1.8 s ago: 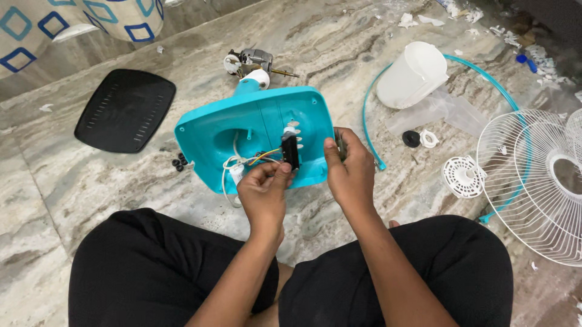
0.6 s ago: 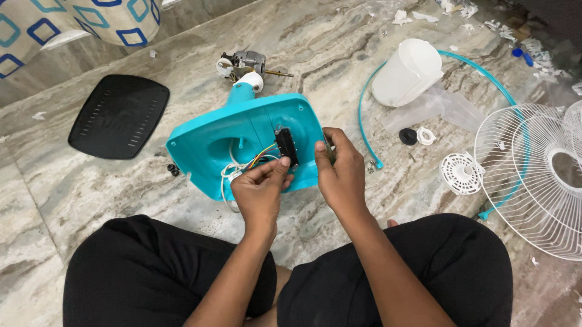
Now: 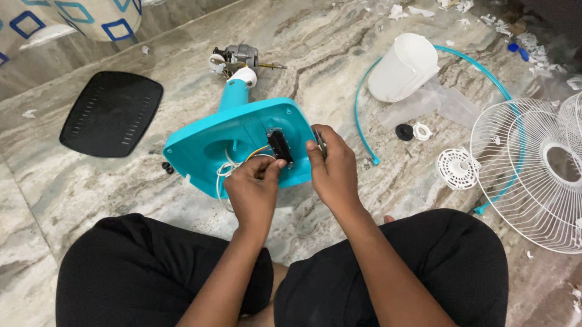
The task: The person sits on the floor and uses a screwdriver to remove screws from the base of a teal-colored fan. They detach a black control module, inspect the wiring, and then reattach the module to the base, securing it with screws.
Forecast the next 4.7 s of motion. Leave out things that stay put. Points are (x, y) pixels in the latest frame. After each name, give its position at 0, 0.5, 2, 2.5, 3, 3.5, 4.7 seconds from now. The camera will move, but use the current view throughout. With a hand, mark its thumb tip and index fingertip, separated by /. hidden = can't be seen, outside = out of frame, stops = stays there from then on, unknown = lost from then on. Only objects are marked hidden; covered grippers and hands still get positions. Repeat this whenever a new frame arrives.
green-handled screwdriver: (321, 144) (308, 141) hidden (376, 153) hidden hidden (312, 156)
left hand: (282, 160)/(275, 161) (277, 159)/(260, 160) (283, 161)/(271, 164) (280, 153)/(273, 145) (278, 150)/(274, 146) (277, 150)/(273, 146) (281, 148)/(279, 142)
right hand: (310, 143)/(311, 133) (294, 144)/(300, 134) (370, 154)/(374, 160) (376, 163)/(381, 159) (365, 176)/(371, 178) (351, 191)/(364, 179) (285, 153)/(289, 149)

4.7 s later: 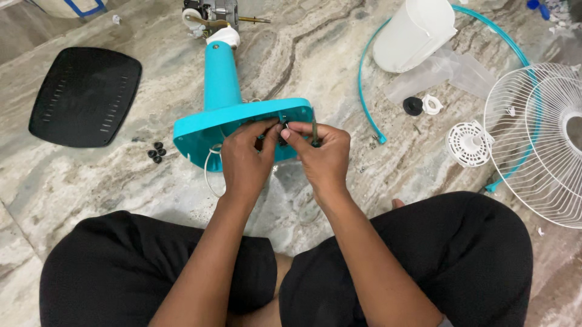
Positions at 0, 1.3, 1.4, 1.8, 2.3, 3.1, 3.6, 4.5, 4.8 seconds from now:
green-handled screwdriver: (315, 134) (307, 130) (305, 130) (304, 130) (307, 130) (323, 132) (317, 133) (326, 134) (344, 137)
left hand: (279, 127)/(276, 120) (281, 127)/(279, 119) (282, 126)/(280, 119) (283, 125)/(280, 118) (274, 126)/(274, 128) (283, 185)/(283, 188) (296, 240)/(295, 234) (294, 224)/(292, 221) (291, 229)/(290, 220)
right hand: (283, 132)/(288, 128) (287, 124)/(289, 122) (287, 124)/(291, 123) (285, 121)/(290, 125) (285, 126)/(292, 127) (303, 139)/(310, 136) (300, 142)/(306, 140) (308, 146)/(316, 146) (323, 148)/(328, 147)

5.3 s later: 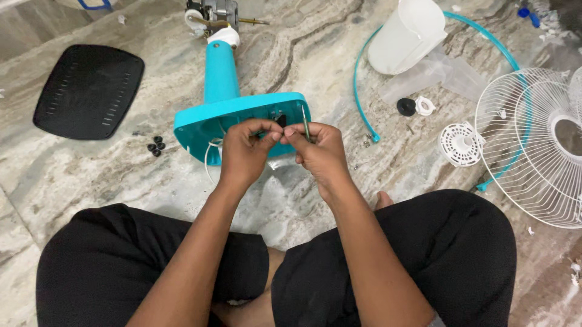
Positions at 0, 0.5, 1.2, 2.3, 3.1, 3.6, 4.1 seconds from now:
green-handled screwdriver: (307, 130) (308, 129) (303, 128) (299, 150) (296, 156) stops
small metal screw: (283, 134) (283, 124) (281, 120) stops
left hand: (279, 134)/(281, 132) (280, 123)/(273, 122) (278, 124)/(275, 111) stops
right hand: (286, 133)/(283, 135) (284, 128)/(286, 127) (285, 123)/(287, 123) (300, 161)/(303, 148) (290, 160)/(294, 147) (289, 160)/(294, 145) (291, 158)/(300, 144)

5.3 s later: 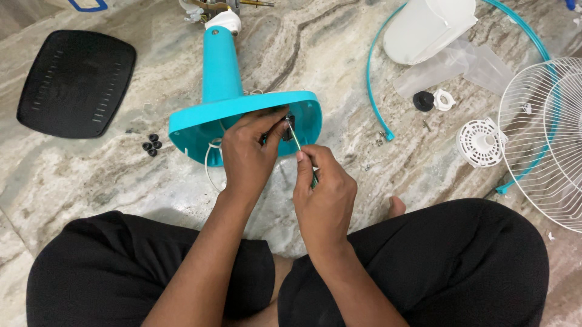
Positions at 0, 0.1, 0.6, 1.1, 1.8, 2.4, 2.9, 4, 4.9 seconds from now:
left hand: (288, 123)/(286, 107) (287, 123)/(286, 107) (288, 123)/(287, 107) (288, 123)/(287, 107) (288, 124)/(286, 106) (291, 135)/(298, 133) (294, 134)/(299, 135) (293, 132)/(298, 134) (287, 130)/(297, 132)
right hand: (299, 154)/(303, 150) (292, 157)/(301, 150) (296, 160)/(305, 144) (293, 160)/(303, 149) (302, 147)/(304, 141) (301, 146)/(301, 140) (293, 172)/(307, 158) (297, 165)/(304, 156) (296, 165)/(307, 150)

